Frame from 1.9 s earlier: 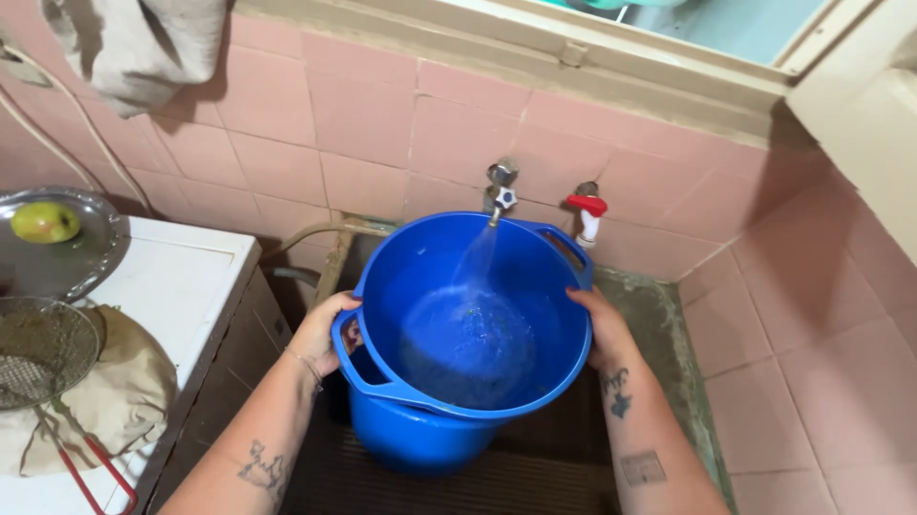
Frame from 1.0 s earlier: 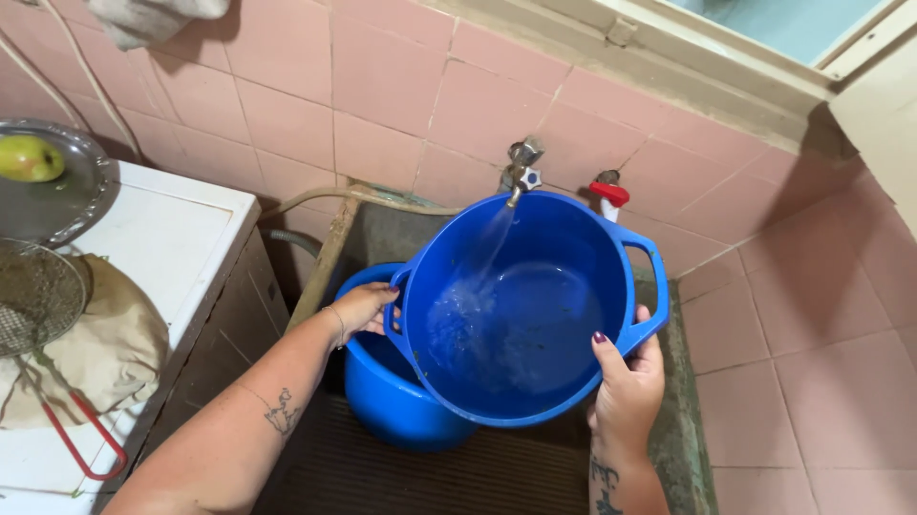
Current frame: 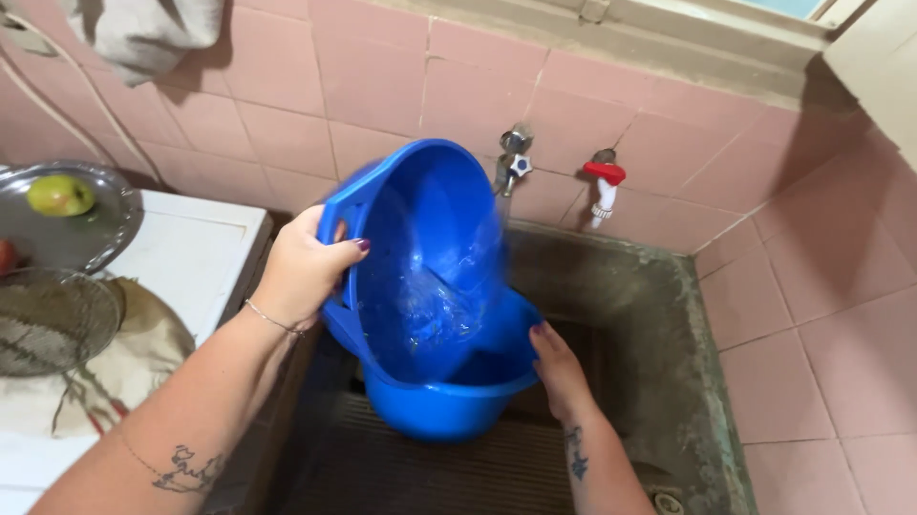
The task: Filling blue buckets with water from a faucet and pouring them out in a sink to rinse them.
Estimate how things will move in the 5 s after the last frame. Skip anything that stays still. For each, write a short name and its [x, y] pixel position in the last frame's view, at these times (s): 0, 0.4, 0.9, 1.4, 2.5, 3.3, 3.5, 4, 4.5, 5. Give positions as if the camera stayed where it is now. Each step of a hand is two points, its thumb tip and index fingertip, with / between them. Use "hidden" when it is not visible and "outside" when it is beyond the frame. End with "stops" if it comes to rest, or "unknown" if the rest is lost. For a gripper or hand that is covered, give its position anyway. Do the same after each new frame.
dark blue basin with two handles: [415, 265] [363, 224] [363, 250] [428, 278] [400, 217] [457, 263] [474, 272] [443, 253] [412, 200] [321, 231]
round light blue bucket: [461, 383] [456, 355] [455, 364] [450, 372] [452, 368] [433, 392] stops
left hand: [365, 245]/[338, 244] [356, 275]/[336, 279] [355, 290]/[323, 306] [467, 413]/[469, 399] [390, 263]/[365, 293] [360, 284]/[343, 306] [376, 296]/[365, 304] [368, 256]/[341, 272] [494, 232]/[490, 229] [452, 236]/[440, 230]
right hand: [533, 330]/[542, 324] [477, 409]/[488, 380] [500, 409]/[499, 398] [486, 364]/[458, 378] [520, 328]/[555, 322] [565, 357]/[581, 333] [571, 374]/[602, 342] [476, 413]/[523, 345] [356, 386]/[376, 355] [351, 412]/[364, 400]

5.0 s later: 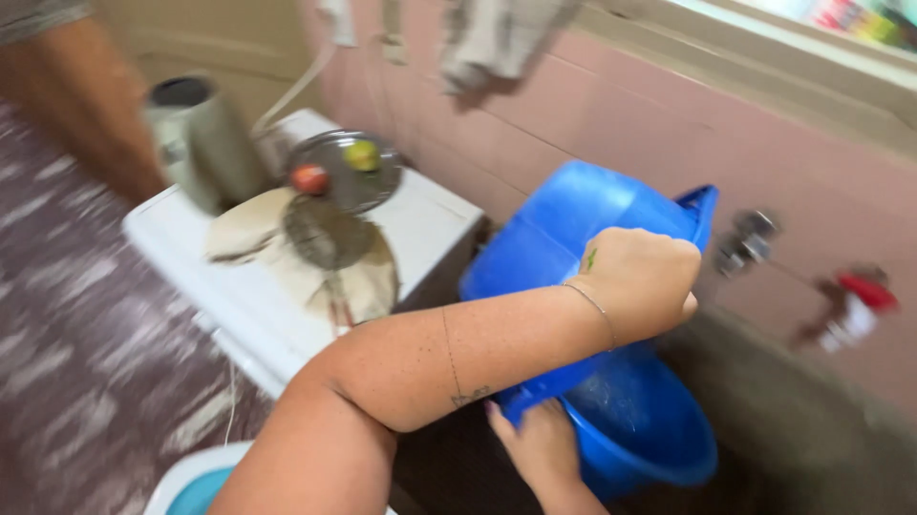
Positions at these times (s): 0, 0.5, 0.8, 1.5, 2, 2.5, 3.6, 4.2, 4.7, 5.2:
dark blue basin with two handles: [570, 246] [478, 198] [440, 191] [442, 202] stops
round light blue bucket: [633, 422] [584, 390] [585, 397] [671, 456] outside [793, 474] [573, 363] [575, 359] [579, 358] [592, 357]
left hand: [671, 295]/[660, 286] [409, 183]/[403, 197] [405, 226]/[402, 244] [425, 381]/[426, 391] [448, 402]/[450, 410] [440, 413]/[441, 419] [512, 318]/[504, 305] [529, 371]/[522, 338] [549, 343]/[534, 340] [545, 417]/[528, 424]
right hand: [494, 408]/[506, 405] [597, 458]/[612, 422] [674, 432]/[710, 442] outside/[789, 498] outside outside [638, 468]/[657, 453] [648, 427]/[658, 420] [661, 430]/[675, 434] outside

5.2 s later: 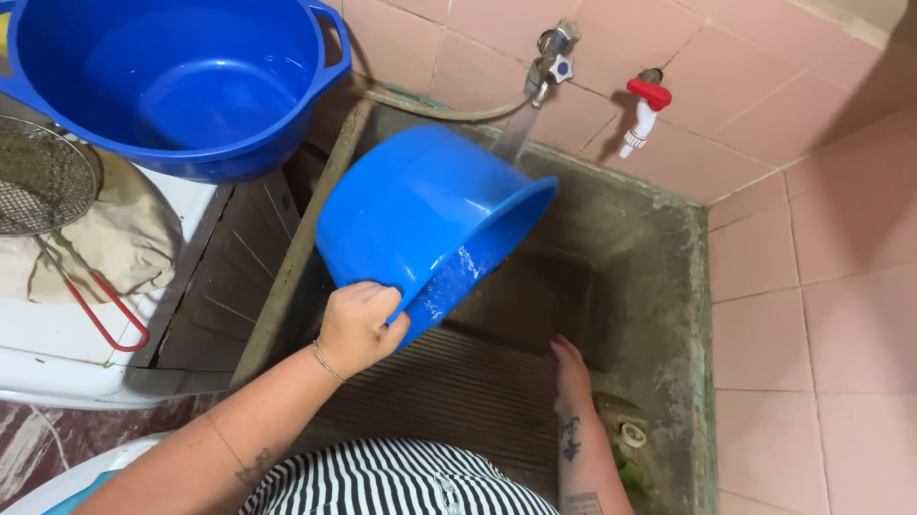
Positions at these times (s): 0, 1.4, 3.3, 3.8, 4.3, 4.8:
round light blue bucket: [427, 229] [494, 274] hidden [426, 224] [543, 223] [469, 290]
left hand: [399, 306]/[382, 320] [386, 396]/[396, 346] unknown
right hand: [551, 338]/[556, 334] [590, 307]/[605, 290] [579, 60]/[566, 99] [588, 98]/[558, 130] [888, 300]/[852, 214] [610, 293]/[600, 285]

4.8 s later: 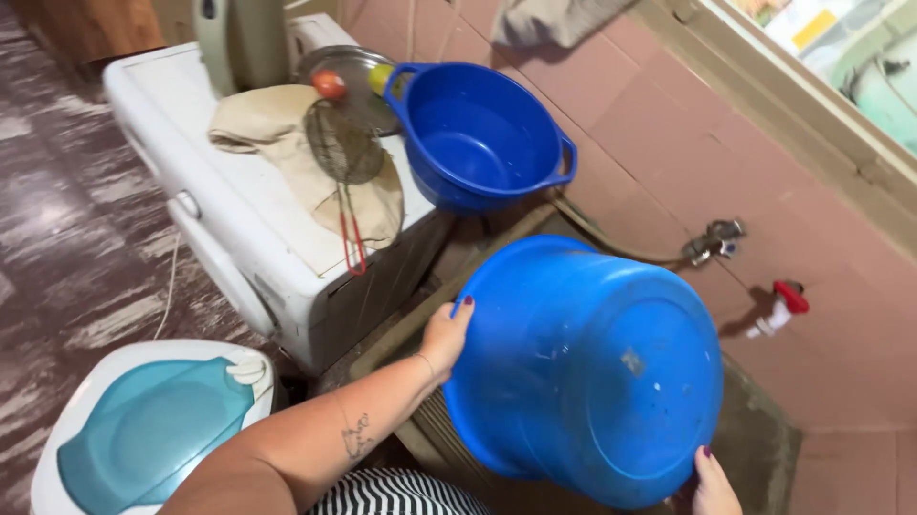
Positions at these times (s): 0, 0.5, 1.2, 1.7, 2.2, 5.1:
round light blue bucket: [585, 369] [483, 333] [494, 314] [494, 314] [494, 314] hidden
wire strainer with red handle: [342, 142] [342, 142] [342, 141] [355, 123] [431, 4] hidden
left hand: [467, 297]/[469, 312] [365, 292]/[354, 292] [367, 245]/[359, 245] [333, 202]/[333, 195] [394, 226]/[378, 169] unknown
right hand: [697, 439]/[685, 433] [599, 352]/[594, 332] [596, 409]/[600, 395] unknown

